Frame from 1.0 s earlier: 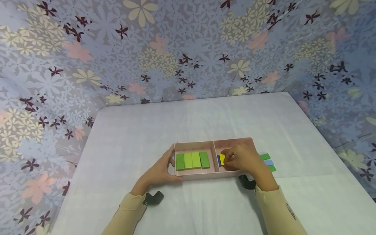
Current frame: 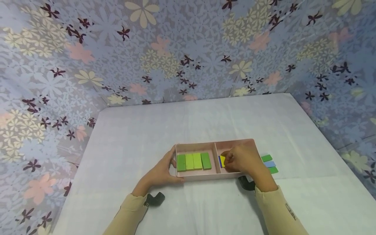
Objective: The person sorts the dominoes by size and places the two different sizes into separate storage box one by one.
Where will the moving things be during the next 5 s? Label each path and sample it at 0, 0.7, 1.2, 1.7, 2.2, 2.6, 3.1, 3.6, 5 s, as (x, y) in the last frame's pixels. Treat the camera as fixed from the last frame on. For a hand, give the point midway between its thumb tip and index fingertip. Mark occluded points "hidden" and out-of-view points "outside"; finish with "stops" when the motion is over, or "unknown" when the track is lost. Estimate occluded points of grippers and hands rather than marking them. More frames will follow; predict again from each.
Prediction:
right hand: (230, 166) (228, 166) (238, 157) (246, 159) (261, 159) (267, 161) (276, 167) (274, 171) (275, 171)

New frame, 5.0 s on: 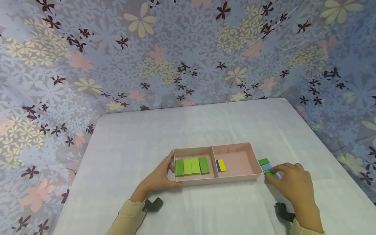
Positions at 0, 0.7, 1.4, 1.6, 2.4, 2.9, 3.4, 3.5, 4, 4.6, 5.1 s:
small green domino: (269, 173) (267, 159) (259, 153) (257, 154) (245, 156) (237, 156) (232, 158) (232, 158) (227, 161) (226, 163) (225, 164)
right hand: (272, 174) (269, 163) (262, 158) (260, 159) (248, 162) (241, 162) (237, 163) (236, 164) (233, 167) stops

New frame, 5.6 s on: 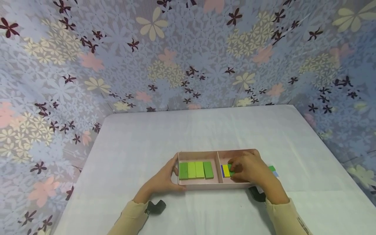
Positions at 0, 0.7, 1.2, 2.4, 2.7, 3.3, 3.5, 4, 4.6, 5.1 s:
right hand: (235, 175) (243, 163) (257, 161) (272, 168) (274, 171) (275, 173) stops

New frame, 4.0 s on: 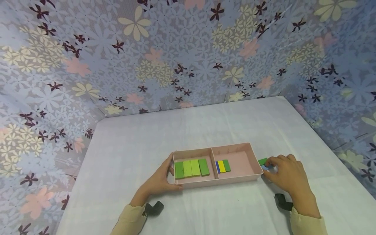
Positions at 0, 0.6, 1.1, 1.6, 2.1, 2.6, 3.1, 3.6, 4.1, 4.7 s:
small light blue domino: (269, 168) (268, 168) (267, 166) (266, 159) (260, 153) (248, 156) (241, 158) (237, 160) (234, 162) (232, 163)
right hand: (268, 168) (268, 169) (269, 168) (268, 162) (264, 156) (253, 161) (245, 164) (241, 165) (239, 167) (237, 166)

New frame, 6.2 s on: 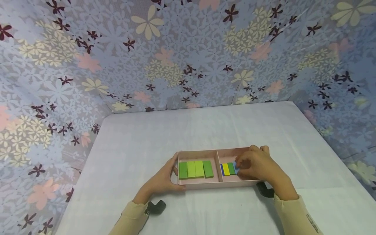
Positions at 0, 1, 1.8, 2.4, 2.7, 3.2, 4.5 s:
right hand: (241, 170) (263, 155) (270, 164) (271, 167) stops

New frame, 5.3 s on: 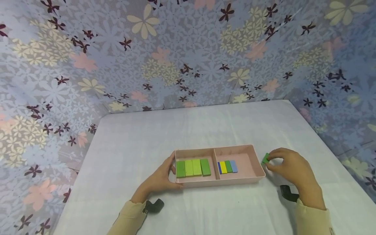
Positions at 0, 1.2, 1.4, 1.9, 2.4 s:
small green domino: (266, 159) (246, 158) (243, 159) (240, 164) (238, 165)
right hand: (269, 163) (251, 164) (249, 166) (245, 168) (244, 170)

